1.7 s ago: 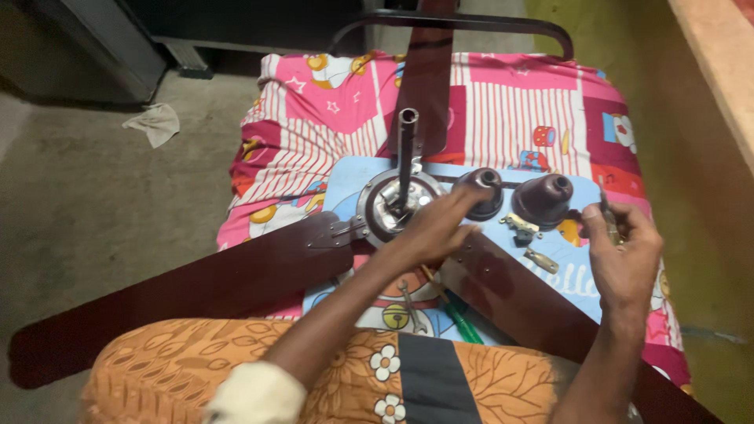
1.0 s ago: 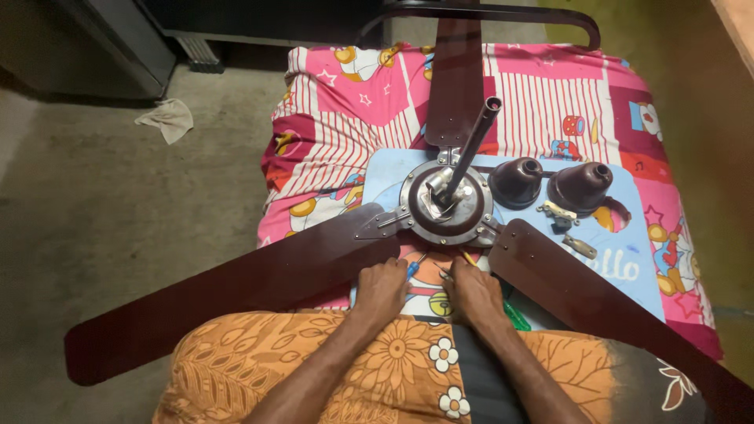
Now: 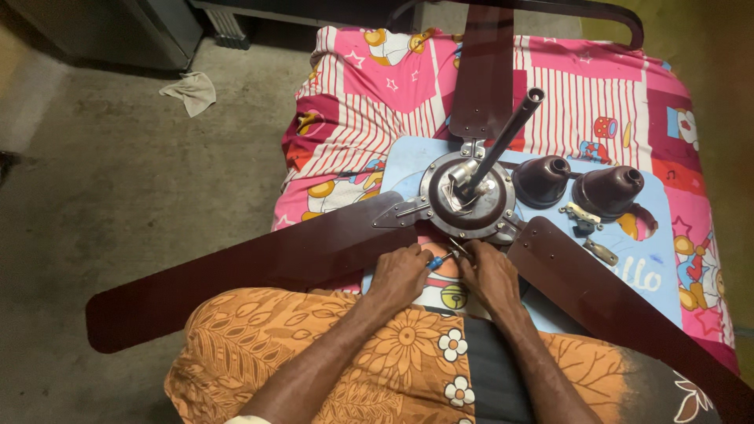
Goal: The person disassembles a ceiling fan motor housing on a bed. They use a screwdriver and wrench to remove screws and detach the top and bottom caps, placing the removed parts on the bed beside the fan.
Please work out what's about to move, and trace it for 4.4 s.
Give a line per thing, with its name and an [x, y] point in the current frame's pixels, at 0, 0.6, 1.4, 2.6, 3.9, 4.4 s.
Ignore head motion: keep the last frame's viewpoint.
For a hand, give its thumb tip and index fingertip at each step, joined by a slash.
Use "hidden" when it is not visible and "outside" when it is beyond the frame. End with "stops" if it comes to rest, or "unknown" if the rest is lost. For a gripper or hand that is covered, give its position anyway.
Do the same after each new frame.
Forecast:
blue-handled screwdriver: [436, 263] [431, 268] [436, 271] [463, 271] stops
steel wrench: [457, 254] [459, 264] [458, 253] [481, 272] stops
left hand: [428, 269]/[429, 261] [426, 256]/[428, 243] [425, 283]/[419, 271] [467, 213]/[461, 202] [481, 207]/[465, 203] [477, 198]/[463, 198]
right hand: [462, 257]/[467, 246] [463, 254]/[464, 248] [456, 265]/[463, 252] [496, 231]/[502, 209] [504, 218]/[508, 208] [508, 218]/[512, 208]

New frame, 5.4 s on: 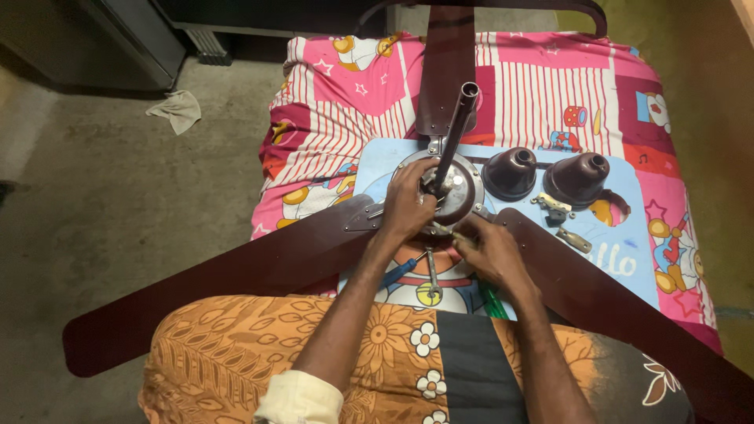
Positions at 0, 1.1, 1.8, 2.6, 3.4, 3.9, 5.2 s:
small yellowish tester screwdriver: [461, 236] hidden hidden [447, 286] stops
green-handled screwdriver with yellow shaft: [489, 296] [489, 296] [489, 296] [480, 289] [491, 238] [495, 237] [485, 243]
left hand: [425, 195]/[436, 161] [452, 169]/[449, 151] [441, 173]/[452, 156] [442, 176]/[439, 156] [437, 183]/[438, 154] stops
right hand: [456, 240]/[458, 224] [473, 242]/[474, 230] [444, 267]/[445, 254] [482, 306]/[493, 295] [504, 249]/[503, 236] [510, 250]/[506, 239] [483, 255]/[485, 241]

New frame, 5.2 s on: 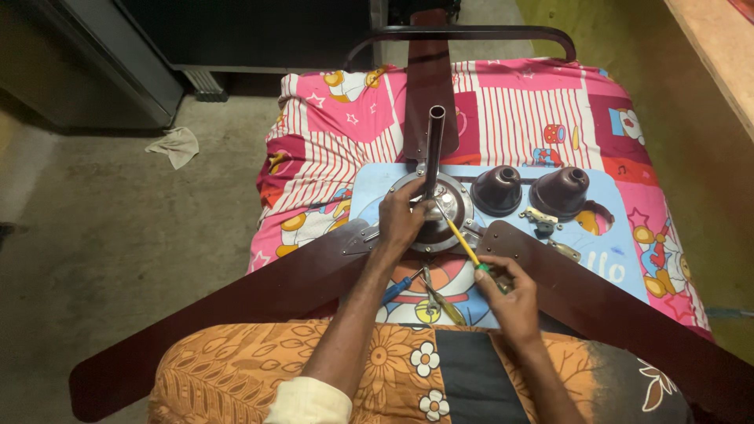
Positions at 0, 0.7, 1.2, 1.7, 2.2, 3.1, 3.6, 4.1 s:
green-handled screwdriver with yellow shaft: [476, 261] [484, 262] [481, 259] [481, 259] [486, 258] [489, 257] [487, 260] [493, 258]
left hand: [431, 202]/[428, 175] [425, 199]/[431, 178] [428, 195]/[433, 177] [428, 195]/[434, 180] [425, 193]/[434, 177] [430, 202]/[439, 178] [428, 206]/[434, 190] [431, 207]/[435, 194]
right hand: [477, 273]/[478, 259] [480, 267]/[484, 260] [486, 263]/[493, 256] [487, 262]/[489, 257] [491, 261]/[502, 249] [492, 261]/[507, 247] [485, 264]/[500, 249] [493, 260]/[507, 242]

